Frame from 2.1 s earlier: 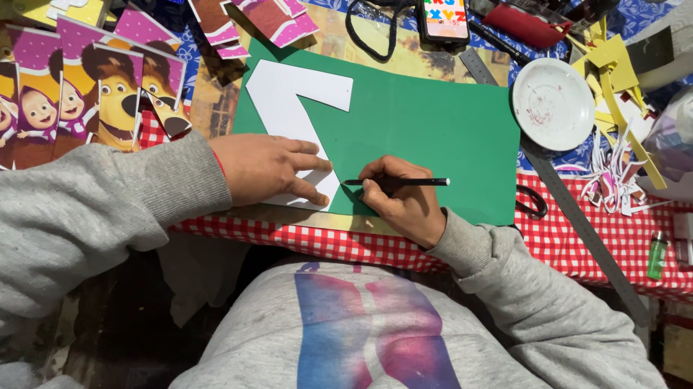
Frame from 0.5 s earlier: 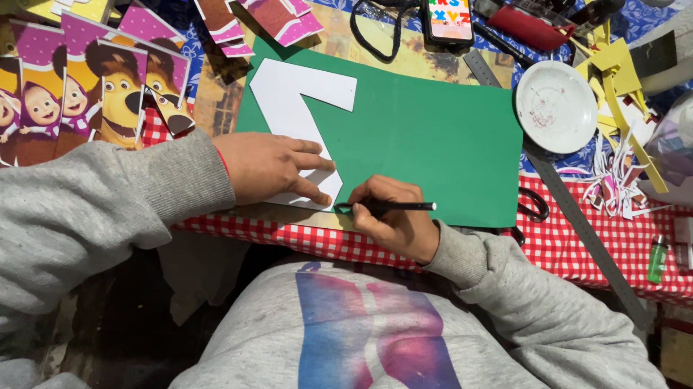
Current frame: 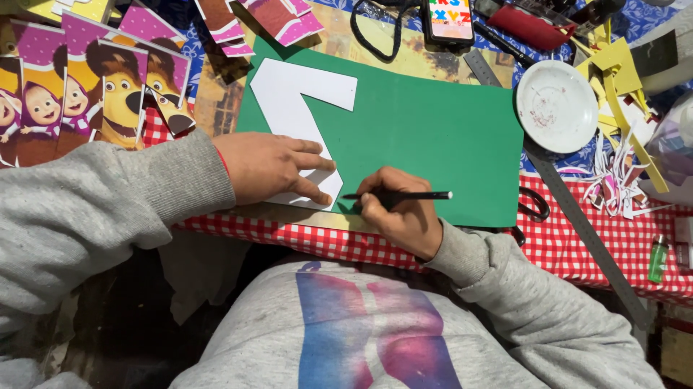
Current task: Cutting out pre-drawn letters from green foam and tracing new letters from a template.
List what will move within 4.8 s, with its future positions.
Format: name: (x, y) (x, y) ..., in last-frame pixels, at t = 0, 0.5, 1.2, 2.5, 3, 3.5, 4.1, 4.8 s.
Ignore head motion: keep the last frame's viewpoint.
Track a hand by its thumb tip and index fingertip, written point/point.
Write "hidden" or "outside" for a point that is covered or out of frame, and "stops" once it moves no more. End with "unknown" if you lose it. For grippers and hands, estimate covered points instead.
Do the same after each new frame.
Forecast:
paper letter template, white with cartoon print on the other side: (295, 126) (299, 120) (317, 100) outside stops
green foam sheet with traced letter: (395, 137) (395, 137) (395, 137) (387, 143) (420, 154) (503, 181) (443, 139) outside
black pen: (398, 196) (464, 184) (456, 192) (539, 183) (680, 210) outside outside (512, 66)
left hand: (290, 195)/(336, 204) (292, 210)/(343, 171) (296, 94)/(306, 100) (301, 202)/(276, 144) (333, 229)/(316, 143) (309, 165)/(306, 112) (264, 137)/(280, 100) (121, 140)/(100, 124)
right hand: (366, 201)/(365, 196) (440, 167)/(429, 153) (434, 174)/(427, 161) (503, 169)/(534, 158) (609, 164)/(682, 148) outside (629, 148)/(681, 121) (514, 86)/(522, 89)

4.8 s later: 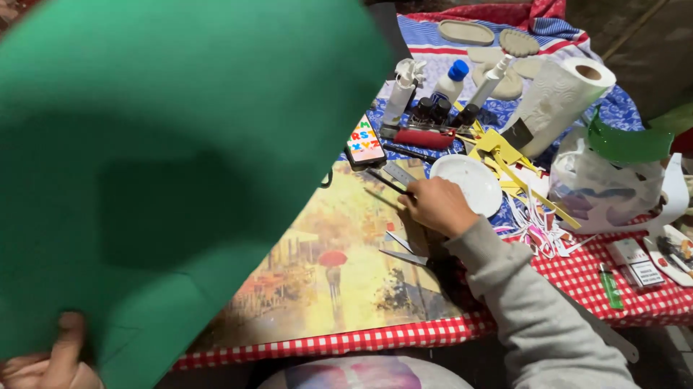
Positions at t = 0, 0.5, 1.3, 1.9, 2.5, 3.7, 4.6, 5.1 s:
green foam sheet with traced letter: (173, 173) (245, 208) (295, 187) (320, 203) (319, 208) (315, 217) (322, 235) (326, 239)
black pen: (394, 186) (394, 206) hidden hidden hidden hidden hidden hidden
black-handled scissors: (431, 263) (430, 284) (420, 332) (382, 327) (381, 323) (389, 326) (377, 324) (375, 325)
left hand: (69, 337)/(48, 328) (168, 289)/(139, 273) (219, 279)/(194, 260) (246, 284)/(230, 268) (251, 284)/(240, 274) (235, 273)/(230, 257) (244, 280)/(244, 263) (249, 284)/(250, 266)
right hand: (401, 199)/(410, 198) (440, 306)/(434, 271) (413, 367)/(403, 327) (386, 378)/(364, 339) (381, 374)/(367, 339) (398, 373)/(376, 350) (380, 373)/(370, 343) (377, 375)/(369, 345)

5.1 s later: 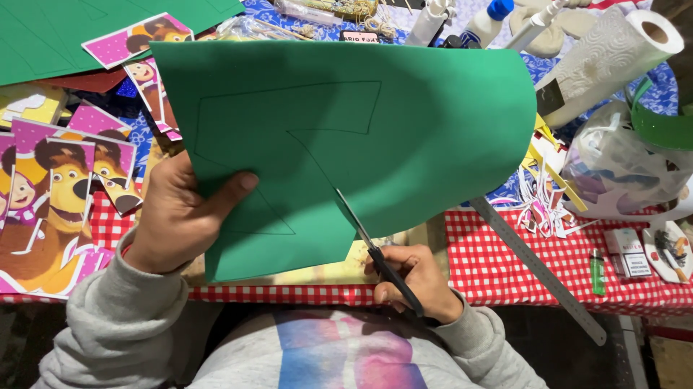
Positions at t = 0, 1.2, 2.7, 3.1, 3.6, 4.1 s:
green foam sheet with traced letter: (341, 146) (348, 157) (335, 182) (325, 197) (328, 203) (331, 206)
black-handled scissors: (375, 252) (375, 255) (377, 274) (372, 278) (368, 271) (363, 264)
left hand: (251, 181)/(253, 161) (265, 200)/(268, 184) (276, 228)/(287, 202) (267, 194)/(272, 195) (272, 203)/(277, 201) (272, 208)/(281, 206)
right hand: (372, 296)/(367, 269) (364, 282)/(364, 275) (361, 285)/(358, 277) (356, 293)/(355, 288) stops

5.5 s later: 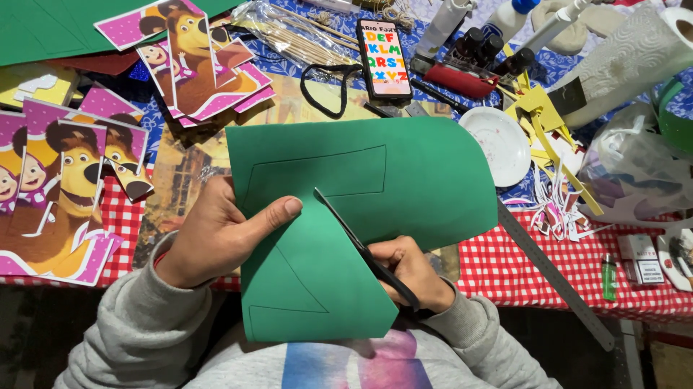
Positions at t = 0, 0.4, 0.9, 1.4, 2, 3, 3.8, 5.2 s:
green foam sheet with traced letter: (351, 203) (350, 202) (350, 202) (351, 202) (359, 185) (374, 179) (367, 184) (357, 181)
black-handled scissors: (367, 255) (367, 253) (366, 252) (429, 285) (538, 230) hidden (388, 305) (390, 310)
left hand: (293, 207)/(299, 199) (293, 207)/(300, 201) (292, 206)/(301, 201) (285, 200)/(294, 188) (287, 257)/(295, 227) (325, 247)/(330, 201) (349, 238)/(357, 225) (345, 246)/(334, 192)
right hand: (361, 283)/(353, 273) (361, 280)/(369, 280) (362, 280)/(363, 277) (424, 318)/(412, 297) (481, 229)/(484, 215) (427, 277)/(415, 261) (367, 315)/(363, 291) (379, 325)/(362, 314)

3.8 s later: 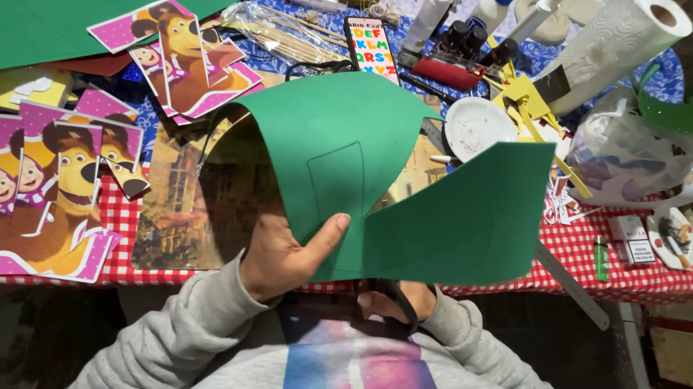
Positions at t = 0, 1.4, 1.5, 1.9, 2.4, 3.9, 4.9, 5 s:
green foam sheet with traced letter: (357, 168) (348, 165) (343, 160) (341, 160) (342, 159) (335, 153) (332, 145) (332, 145)
black-handled scissors: (384, 290) (385, 292) (383, 291) (377, 291) (373, 293) (374, 300) stops
left hand: (341, 220)/(349, 207) (338, 228)/(326, 176) (337, 227)/(327, 182) (342, 228)/(345, 210) (346, 228)/(349, 215) (347, 235)/(353, 238) (325, 196)/(331, 190) (325, 199)/(333, 192)
right hand: (364, 299)/(359, 276) (374, 306)/(358, 297) (369, 307)/(356, 299) (358, 307)/(346, 300) (350, 304)/(344, 292) (345, 292)/(340, 283) (343, 287)/(338, 255) (340, 290)/(337, 259)

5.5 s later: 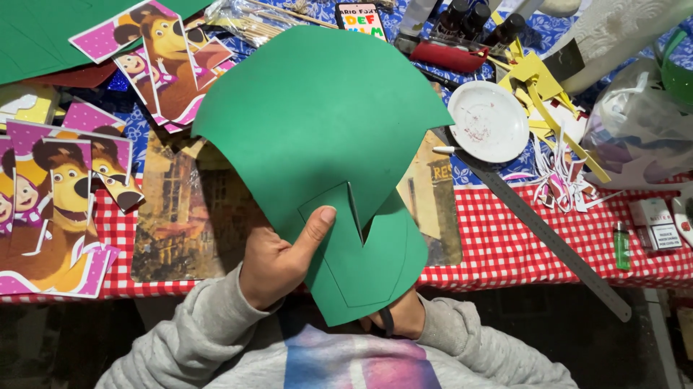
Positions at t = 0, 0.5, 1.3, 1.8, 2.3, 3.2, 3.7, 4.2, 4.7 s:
green foam sheet with traced letter: (330, 157) (333, 158) (352, 178) (348, 173) (347, 172) (330, 188) (331, 196) stops
black-handled scissors: (383, 316) (383, 316) (368, 222) (366, 217) (364, 216) (502, 274) (417, 247) (394, 254) (387, 253)
left hand: (325, 217)/(333, 206) (326, 219)/(336, 207) (341, 227)/(346, 210) (340, 230)/(348, 216) (341, 229)/(346, 220) (281, 215)/(306, 177) (307, 243)/(314, 226) (304, 231)/(313, 218) (306, 234)/(315, 221)
right hand: (350, 294)/(344, 285) (350, 295)/(347, 291) (352, 287)/(347, 286) (387, 254)/(380, 250) (355, 288)/(343, 275) (535, 331)/(489, 302) (444, 282)/(419, 275) (421, 295)/(391, 278) (408, 298)/(387, 276)

